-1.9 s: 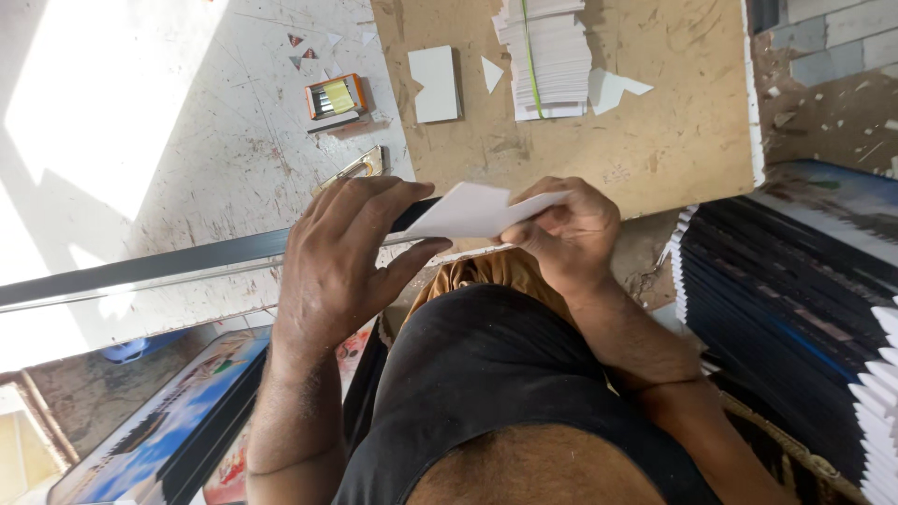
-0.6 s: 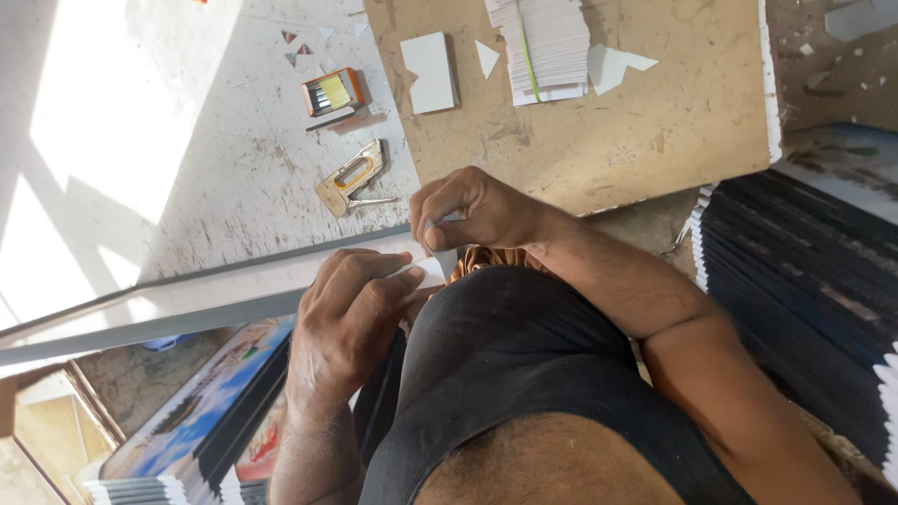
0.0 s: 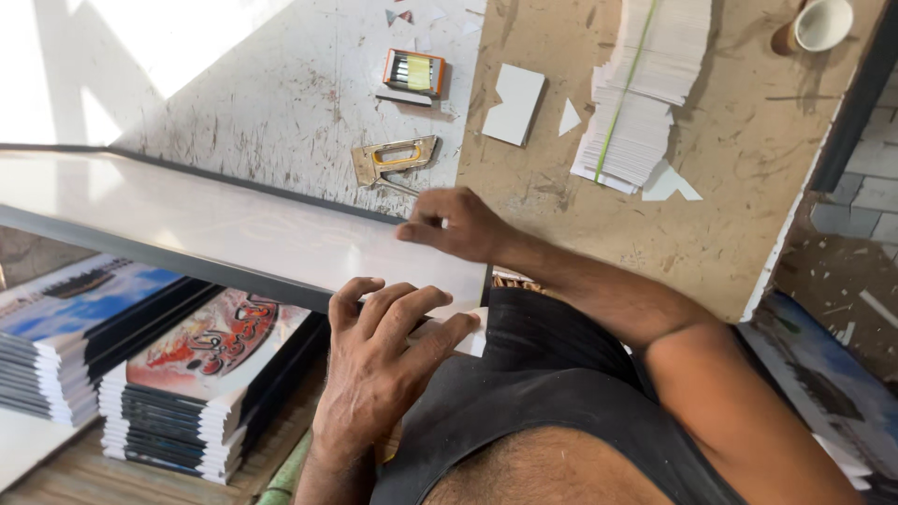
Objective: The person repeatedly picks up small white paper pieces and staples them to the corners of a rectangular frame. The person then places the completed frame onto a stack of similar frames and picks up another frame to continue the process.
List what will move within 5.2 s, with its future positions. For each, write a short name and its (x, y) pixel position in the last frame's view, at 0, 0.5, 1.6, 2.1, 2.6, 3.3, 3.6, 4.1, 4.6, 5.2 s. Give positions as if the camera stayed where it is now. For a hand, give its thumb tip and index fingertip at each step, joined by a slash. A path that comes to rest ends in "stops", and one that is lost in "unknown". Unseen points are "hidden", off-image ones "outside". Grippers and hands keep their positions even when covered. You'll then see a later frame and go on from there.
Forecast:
black-edged calligraphy picture frame: (232, 236) (208, 240) (251, 251) (232, 241) (163, 257) (205, 238) (298, 310) (156, 327) (99, 280) (98, 267)
metal staple gun with yellow grip: (393, 161) (370, 171) (475, 311) (424, 177) (413, 164) stops
white notched paper corner piece: (469, 331) (439, 345) (449, 361) (445, 357) (430, 360) (506, 353) outside outside hidden hidden
white notched paper corner piece: (514, 104) (514, 104) (514, 104) (514, 104) (510, 104) (741, 263) (477, 238) (420, 235) (179, 258) (170, 229)
left hand: (444, 337)/(471, 319) (435, 355)/(435, 325) (441, 355)/(441, 336) (437, 366)/(433, 337) (419, 364)/(415, 332) (156, 231)/(120, 216) (280, 311)/(283, 287) (148, 269)/(126, 239) (134, 299)/(66, 230) (117, 272)/(73, 243)
right hand: (401, 236)/(429, 233) (392, 199)/(398, 180) (499, 343)/(506, 288) (428, 201)/(423, 176) (494, 149)/(503, 133) (716, 351)/(713, 331) (459, 295)/(484, 291) (344, 295)/(376, 296) (107, 283)/(69, 280) (111, 271)/(73, 259)

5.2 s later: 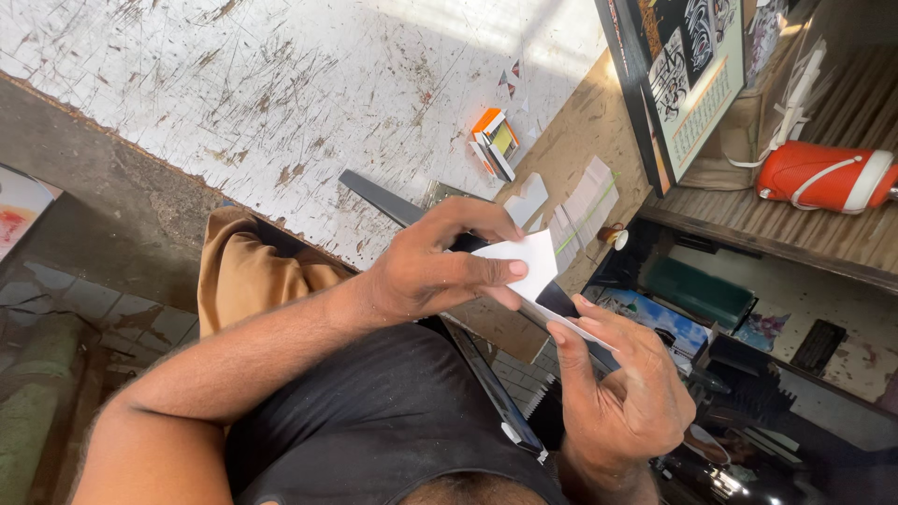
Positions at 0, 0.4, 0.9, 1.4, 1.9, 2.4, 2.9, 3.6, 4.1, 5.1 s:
black-edged calligraphy picture frame: (540, 311) (531, 329) (495, 311) (483, 318) (476, 298) (474, 295) (486, 319) (616, 363) (649, 356) (551, 276)
metal staple gun with yellow grip: (449, 196) (449, 196) (449, 196) (454, 203) (486, 346) (468, 377) (459, 191) (496, 227) stops
white notched paper corner piece: hidden hidden hidden hidden hidden hidden hidden (775, 458) (798, 495) hidden
white notched paper corner piece: (528, 269) (516, 320) (481, 360) (446, 385) (442, 391) (437, 396) (451, 395) (534, 289) (650, 267) hidden
left hand: (513, 312)/(529, 273) (490, 334)/(514, 287) (437, 365)/(470, 336) (407, 394)/(433, 372) (407, 402)/(433, 376) (409, 405)/(432, 376) (416, 388)/(436, 387) (437, 291)/(449, 216) (441, 264)/(430, 234) (497, 233)/(496, 193)
right hand: (551, 321)/(592, 315) (532, 292)/(527, 306) (494, 268)/(492, 296) (449, 231)/(461, 206) (499, 367)/(488, 365) (487, 395)/(485, 397) (445, 219)/(466, 196) (596, 390)/(615, 351) (660, 376)/(682, 373) (531, 323)/(535, 302)

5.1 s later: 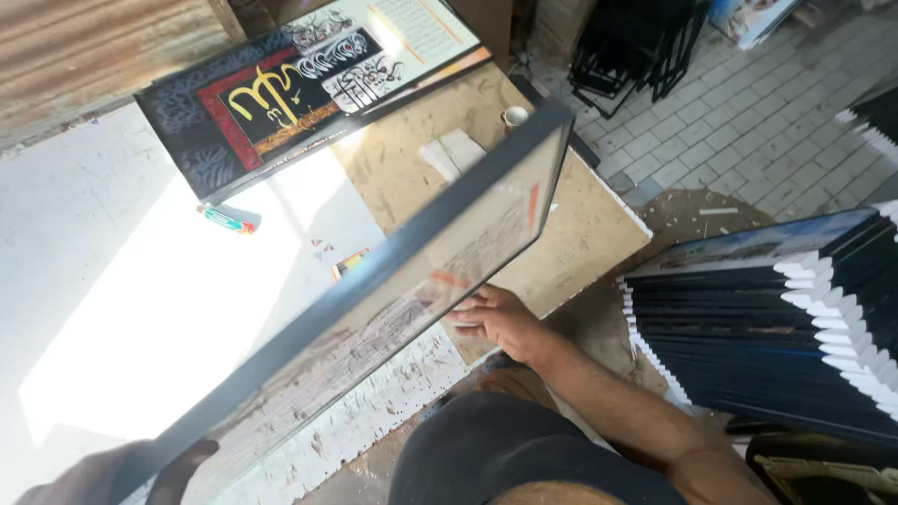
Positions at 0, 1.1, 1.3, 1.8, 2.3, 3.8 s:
black-edged calligraphy picture frame: (372, 323) (322, 370) (320, 351) (301, 355) (290, 345) (319, 347)
white notched paper corner piece: (405, 244) (405, 244) (405, 244) (405, 244) (405, 244) (479, 234)
left hand: (205, 462)/(173, 462) (491, 322)/(475, 294) (496, 318)/(485, 285) (505, 307)/(494, 301) (489, 300)/(479, 294) (480, 299)/(471, 272)
right hand: (462, 316)/(453, 297) (450, 280)/(448, 269) (405, 263)/(402, 253) (310, 231)/(293, 210) (319, 256)/(304, 217) (512, 235)/(505, 231)

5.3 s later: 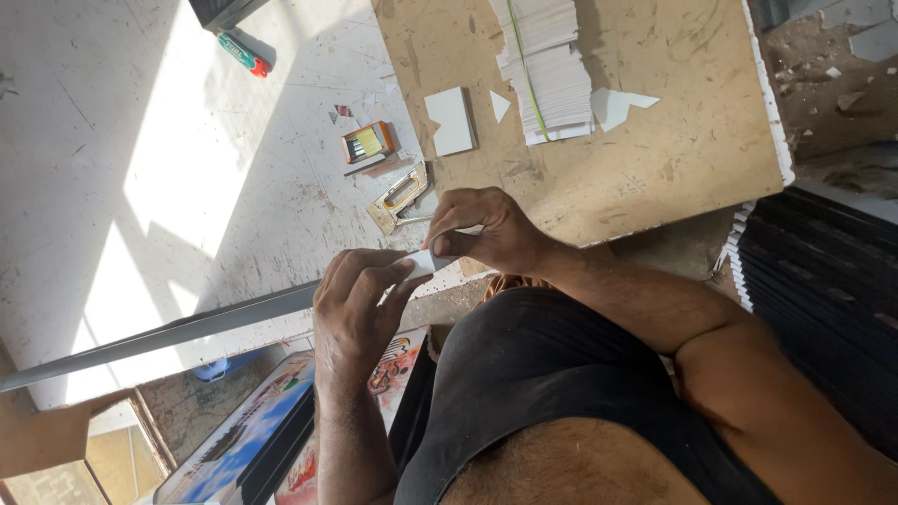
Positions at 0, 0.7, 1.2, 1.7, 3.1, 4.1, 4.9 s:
black-edged calligraphy picture frame: (224, 320) (196, 292) (222, 314) (245, 316) (219, 340) (275, 323) (227, 393)
metal staple gun with yellow grip: (398, 199) (398, 199) (370, 227) (424, 285) (381, 214) stops
white notched paper corner piece: (425, 262) (400, 288) (373, 309) (376, 323) (370, 342) (477, 273) outside
white notched paper corner piece: (449, 121) (449, 121) (449, 121) (449, 121) (441, 119) (567, 160) (315, 259)
left hand: (424, 278)/(400, 267) (413, 303)/(397, 283) (412, 327)/(396, 304) (408, 338)/(395, 323) (406, 356)/(380, 327) (271, 326)/(250, 334) (247, 367)/(213, 355)
right hand: (432, 253)/(425, 248) (383, 253)/(383, 225) (389, 239)/(396, 230) (448, 290)/(448, 267) (441, 158)/(443, 139) (518, 297)/(528, 270) (243, 348)/(267, 325)

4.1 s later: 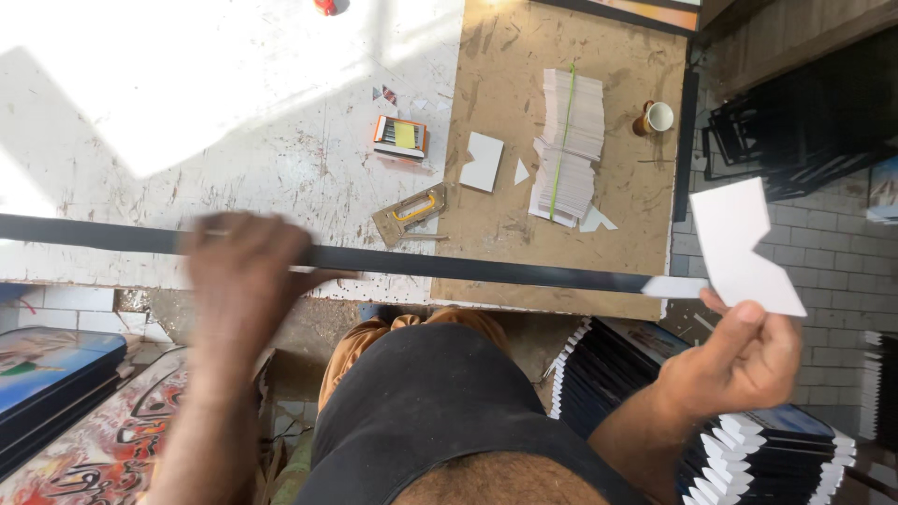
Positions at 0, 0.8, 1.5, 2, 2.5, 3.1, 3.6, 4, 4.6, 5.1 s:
black-edged calligraphy picture frame: (337, 260) (447, 297) (294, 289) (301, 294) (335, 308) (299, 316) (324, 315) (331, 307) (335, 313) (437, 308)
metal staple gun with yellow grip: (410, 216) (410, 216) (410, 216) (410, 216) (410, 216) (395, 206) (391, 264) (366, 357) (408, 242) (404, 220)
white notched paper corner piece: hidden hidden (206, 285) (212, 285) (241, 276) (217, 272) (243, 268) (251, 263) (255, 263) (291, 255)
white notched paper corner piece: (673, 288) (620, 333) hidden hidden hidden hidden hidden hidden hidden (616, 317)
white notched paper corner piece: (744, 247) (526, 222) (337, 280) (337, 268) (367, 314) (314, 386) (331, 392) (337, 393) (338, 394) (356, 383)
left hand: (323, 261)/(301, 257) (319, 291)/(292, 257) (319, 292)/(221, 277) (302, 297)/(275, 277) (304, 333)/(275, 281) (280, 397)/(282, 370) (292, 398)/(311, 376) (303, 396)/(321, 369) (302, 399)/(320, 374) (299, 367)/(300, 347)
right hand: (755, 305)/(748, 293) (528, 259)/(537, 251) (312, 291)/(310, 280) (311, 295)/(306, 274) (351, 289)/(363, 304) (404, 225)/(398, 196) (398, 268)/(400, 258) (349, 369)/(391, 365) (411, 262)/(422, 242) (414, 272)/(429, 241)

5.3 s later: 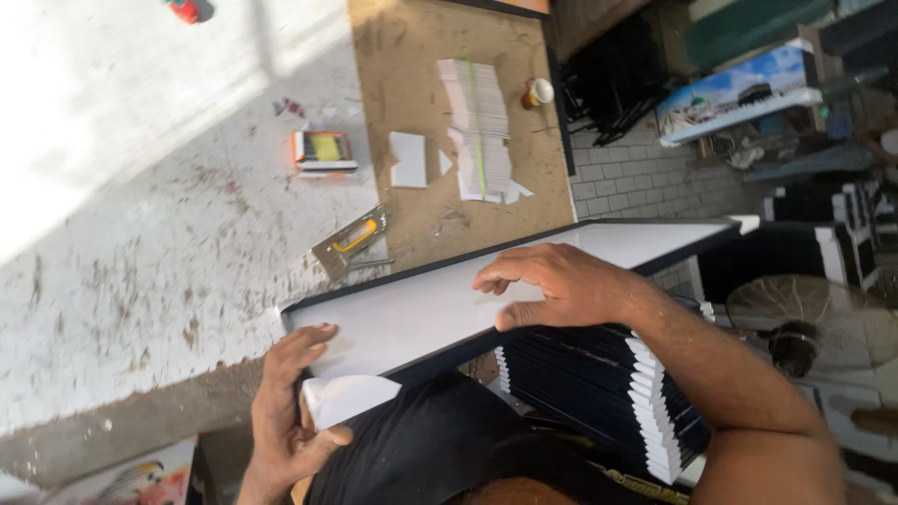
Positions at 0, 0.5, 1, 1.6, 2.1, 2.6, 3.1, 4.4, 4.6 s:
black-edged calligraphy picture frame: (484, 297) (679, 296) (857, 376) (864, 383) (803, 353) (729, 313) (692, 308) (721, 284) (721, 284)
white notched paper corner piece: (747, 223) (835, 254) (813, 357) (797, 432) hidden hidden hidden hidden hidden
white notched paper corner piece: (347, 397) hidden hidden (859, 342) (787, 317) (743, 295) (720, 315) (746, 308) (746, 308)
left hand: (357, 427)/(317, 354) (373, 282)/(340, 241) (544, 304)/(538, 274) (743, 377)/(753, 364) (745, 367)/(754, 370) (684, 300)/(675, 284) (634, 306)/(628, 282) (633, 302)/(618, 288) (628, 305)/(611, 295)
right hand: (501, 332)/(487, 287) (642, 302)/(648, 303) (742, 390)/(762, 381) (817, 440)/(846, 440) (736, 396)/(733, 390) (696, 345)/(690, 349) (661, 323)/(661, 324) (600, 205)/(595, 205) (592, 202)/(588, 204)

